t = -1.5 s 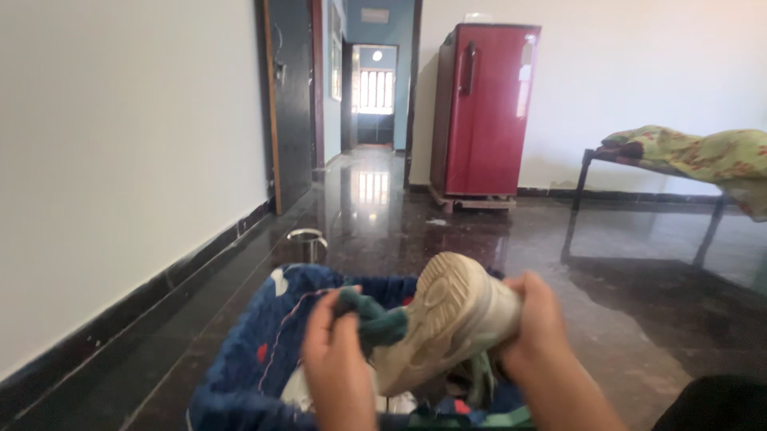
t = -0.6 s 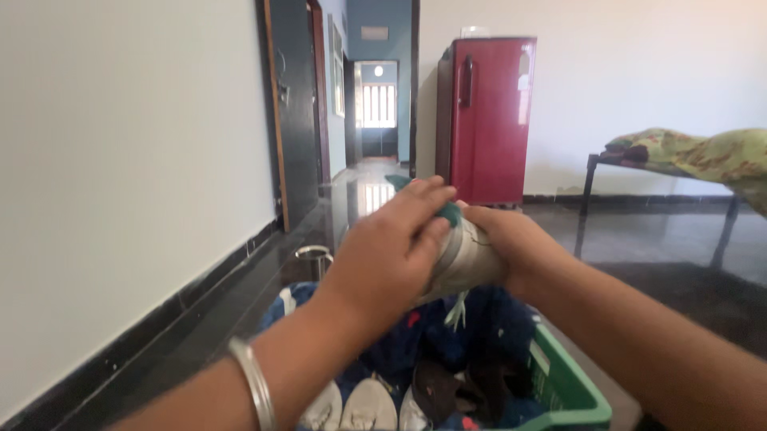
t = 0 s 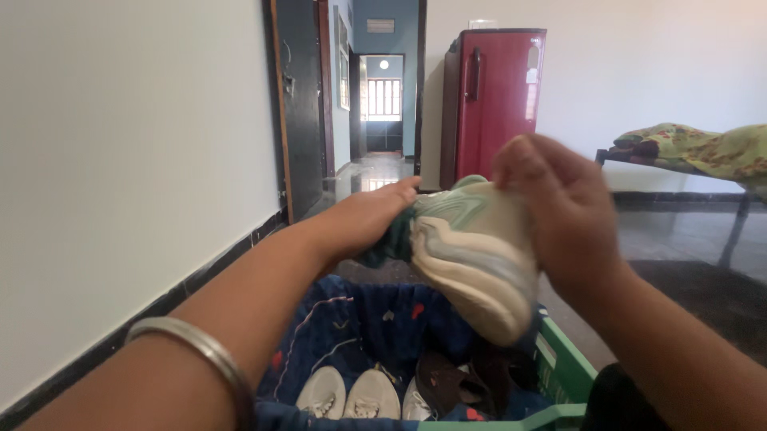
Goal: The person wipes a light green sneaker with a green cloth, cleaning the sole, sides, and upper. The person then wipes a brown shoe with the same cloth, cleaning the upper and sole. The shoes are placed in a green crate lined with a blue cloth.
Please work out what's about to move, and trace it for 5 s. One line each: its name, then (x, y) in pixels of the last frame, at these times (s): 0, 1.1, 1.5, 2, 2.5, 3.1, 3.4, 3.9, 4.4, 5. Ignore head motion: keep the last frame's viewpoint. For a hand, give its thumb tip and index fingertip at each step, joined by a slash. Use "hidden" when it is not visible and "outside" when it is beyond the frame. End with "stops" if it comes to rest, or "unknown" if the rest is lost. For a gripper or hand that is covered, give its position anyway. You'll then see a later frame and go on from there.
light green sneaker: (470, 249) (487, 224) (521, 211) (482, 269) (462, 246) (416, 179) (419, 191) (406, 164) (407, 154) (422, 174)
dark green cloth: (389, 243) (470, 173) (514, 171) (364, 159) (339, 147) (283, 142) (282, 132) (381, 144) (492, 158) (348, 124)
left hand: (411, 190)/(420, 182) (464, 140)/(444, 117) (519, 151)/(509, 102) (367, 122)/(374, 131) (367, 137)/(357, 148) (273, 115)/(290, 130) (295, 106)/(308, 128) (301, 83)/(291, 82) (471, 151)/(472, 109) (333, 116)/(330, 108)
right hand: (518, 143)/(505, 186) (508, 152)/(480, 159) (504, 148)/(464, 148) (477, 149)/(435, 165) (490, 149)/(445, 185) (529, 132)/(486, 139) (522, 128)/(476, 165) (484, 149)/(461, 155) (503, 145)/(484, 132) (483, 148)/(492, 142)

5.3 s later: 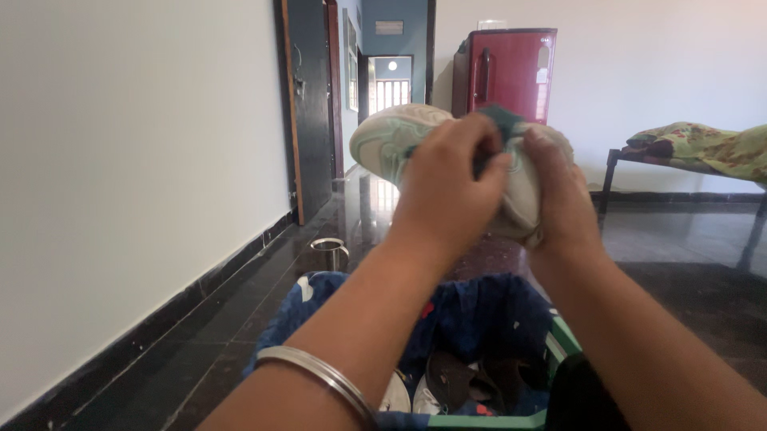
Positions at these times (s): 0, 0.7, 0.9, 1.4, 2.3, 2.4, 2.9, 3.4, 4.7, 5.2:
light green sneaker: (437, 156) (442, 172) (448, 178) (458, 174) (443, 177) (439, 175) (408, 175) (446, 179) (437, 181) (419, 203)
dark green cloth: (497, 127) (340, 122) (412, 131) (405, 124) (372, 127) (339, 134) (492, 147) (348, 121) (327, 148) (359, 110)
left hand: (508, 158)/(492, 146) (340, 125)/(330, 117) (415, 142)/(408, 126) (408, 130)/(399, 125) (380, 127)/(369, 118) (345, 126)/(336, 123) (496, 161)/(493, 140) (350, 123)/(341, 117) (317, 134)/(335, 143) (350, 90)/(352, 106)
right hand: (541, 137)/(516, 139) (530, 129)/(504, 129) (526, 136)/(500, 139) (550, 126)/(515, 130) (541, 127)/(507, 129) (542, 125)/(511, 128) (532, 136)/(504, 142) (545, 126)/(506, 129) (552, 134)/(514, 125) (500, 186)/(466, 200)

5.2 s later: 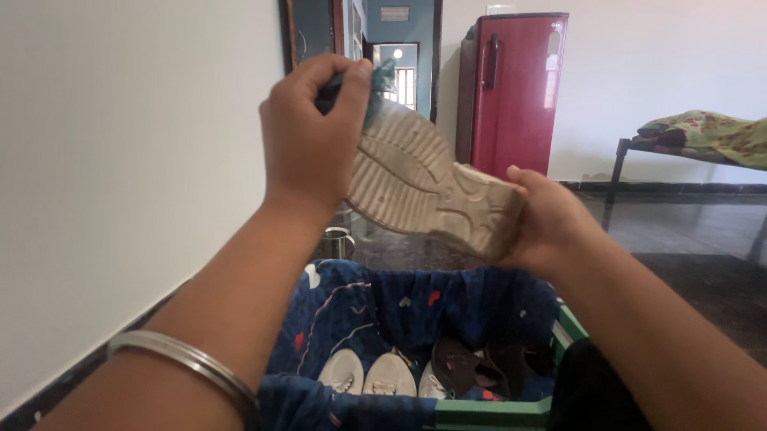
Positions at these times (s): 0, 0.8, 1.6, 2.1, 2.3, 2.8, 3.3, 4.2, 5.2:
light green sneaker: (429, 186) (444, 162) (473, 175) (458, 198) (466, 188) (464, 198) (467, 188) (451, 163) (481, 171)
dark green cloth: (369, 89) (345, 83) (368, 83) (347, 135) (352, 109) (369, 116) (370, 130) (344, 143) (439, 138)
left hand: (360, 67)/(363, 85) (324, 61)/(342, 89) (354, 63)/(357, 88) (329, 133)/(341, 158) (331, 106)/(341, 151) (346, 95)/(354, 131) (350, 116)/(354, 146) (315, 100)/(334, 122) (459, 122)/(419, 124)
right hand: (512, 169)/(476, 184) (545, 132)/(506, 143) (534, 137)/(484, 150) (538, 147)/(516, 149) (583, 121)/(528, 138) (565, 156)/(535, 151) (583, 129)/(533, 150) (560, 142)/(516, 157) (541, 157)/(479, 156)

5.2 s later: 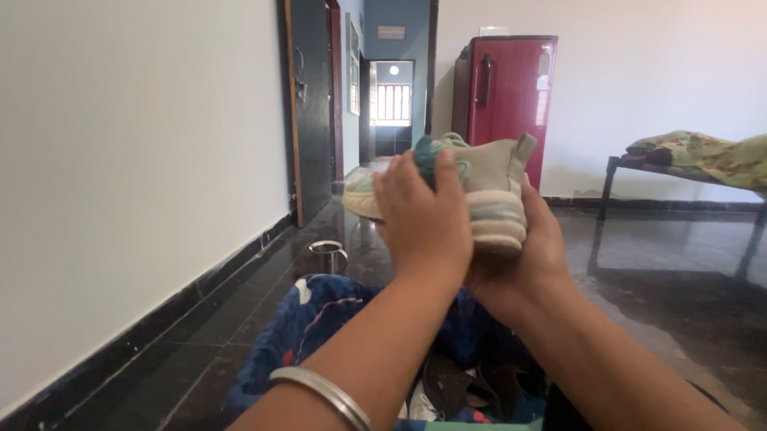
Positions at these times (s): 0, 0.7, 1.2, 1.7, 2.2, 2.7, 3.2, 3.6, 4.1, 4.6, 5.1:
light green sneaker: (470, 192) (457, 170) (457, 172) (513, 169) (454, 179) (455, 192) (442, 171) (454, 170) (460, 175) (416, 168) (464, 176)
dark green cloth: (429, 158) (382, 133) (331, 129) (509, 138) (447, 134) (425, 142) (336, 118) (530, 174) (427, 121) (305, 112) (504, 147)
left hand: (447, 144)/(410, 143) (398, 106)/(384, 116) (346, 114)/(350, 149) (511, 159)/(498, 125) (441, 132)/(445, 117) (423, 143)/(423, 139) (326, 116)/(331, 113) (513, 169)/(526, 159) (423, 111)/(423, 102) (294, 109)/(299, 105) (490, 158)/(502, 155)
right hand: (528, 179)/(468, 177) (530, 158)/(477, 162) (529, 163)/(472, 171) (559, 184)/(509, 165) (497, 161)/(438, 186) (494, 168)/(470, 181) (504, 149)/(468, 160) (541, 164)/(490, 162) (500, 150)/(470, 168) (478, 149)/(446, 158) (524, 159)/(481, 163)

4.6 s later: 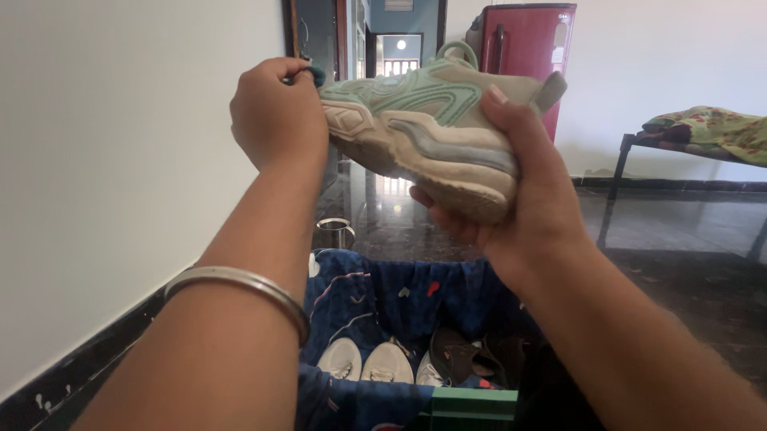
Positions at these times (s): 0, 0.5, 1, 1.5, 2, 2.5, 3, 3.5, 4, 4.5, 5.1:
light green sneaker: (429, 132) (477, 144) (443, 139) (456, 135) (461, 144) (458, 151) (441, 143) (489, 152) (483, 156) stops
dark green cloth: (313, 77) (521, 110) (386, 82) (394, 89) (556, 149) (411, 96) (329, 92) (537, 119) (487, 101) (446, 112) (415, 107)
left hand: (302, 74)/(306, 69) (506, 121)/(519, 119) (378, 85)/(382, 77) (386, 82)/(388, 79) (535, 146)/(548, 140) (400, 91)/(399, 94) (312, 88)/(315, 95) (527, 123)/(528, 118) (461, 93)/(466, 97) (442, 100)/(429, 118) (418, 106)/(414, 106)
right hand: (497, 107)/(459, 123) (542, 123)/(495, 131) (493, 115)/(471, 128) (514, 118)/(485, 130) (560, 134)/(509, 132) (504, 128)/(469, 140) (504, 124)/(467, 130) (559, 126)/(510, 131) (529, 127)/(489, 148) (525, 133)/(492, 153) (548, 133)/(517, 149)

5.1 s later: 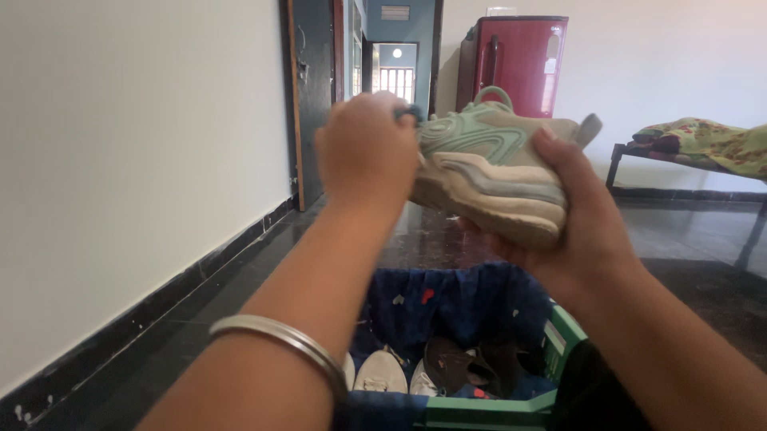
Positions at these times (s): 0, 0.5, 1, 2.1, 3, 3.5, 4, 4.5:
light green sneaker: (473, 168) (510, 163) (459, 187) (421, 304) (403, 347) (419, 329) (402, 328) (402, 329)
dark green cloth: (409, 115) (541, 125) (435, 147) (390, 299) (378, 344) (408, 336) (377, 344) (390, 337)
left hand: (412, 113)/(408, 114) (543, 152)/(520, 155) (433, 157)/(430, 151) (392, 301)/(388, 295) (372, 335)/(367, 334) (415, 338)/(407, 330) (377, 350)/(373, 336) (396, 345)/(390, 330)
right hand: (539, 142)/(508, 157) (567, 132)/(530, 152) (476, 132)/(457, 170) (441, 266)/(434, 271) (432, 350)/(419, 333) (425, 338)/(420, 327) (420, 331)/(419, 322) (412, 335)/(413, 321)

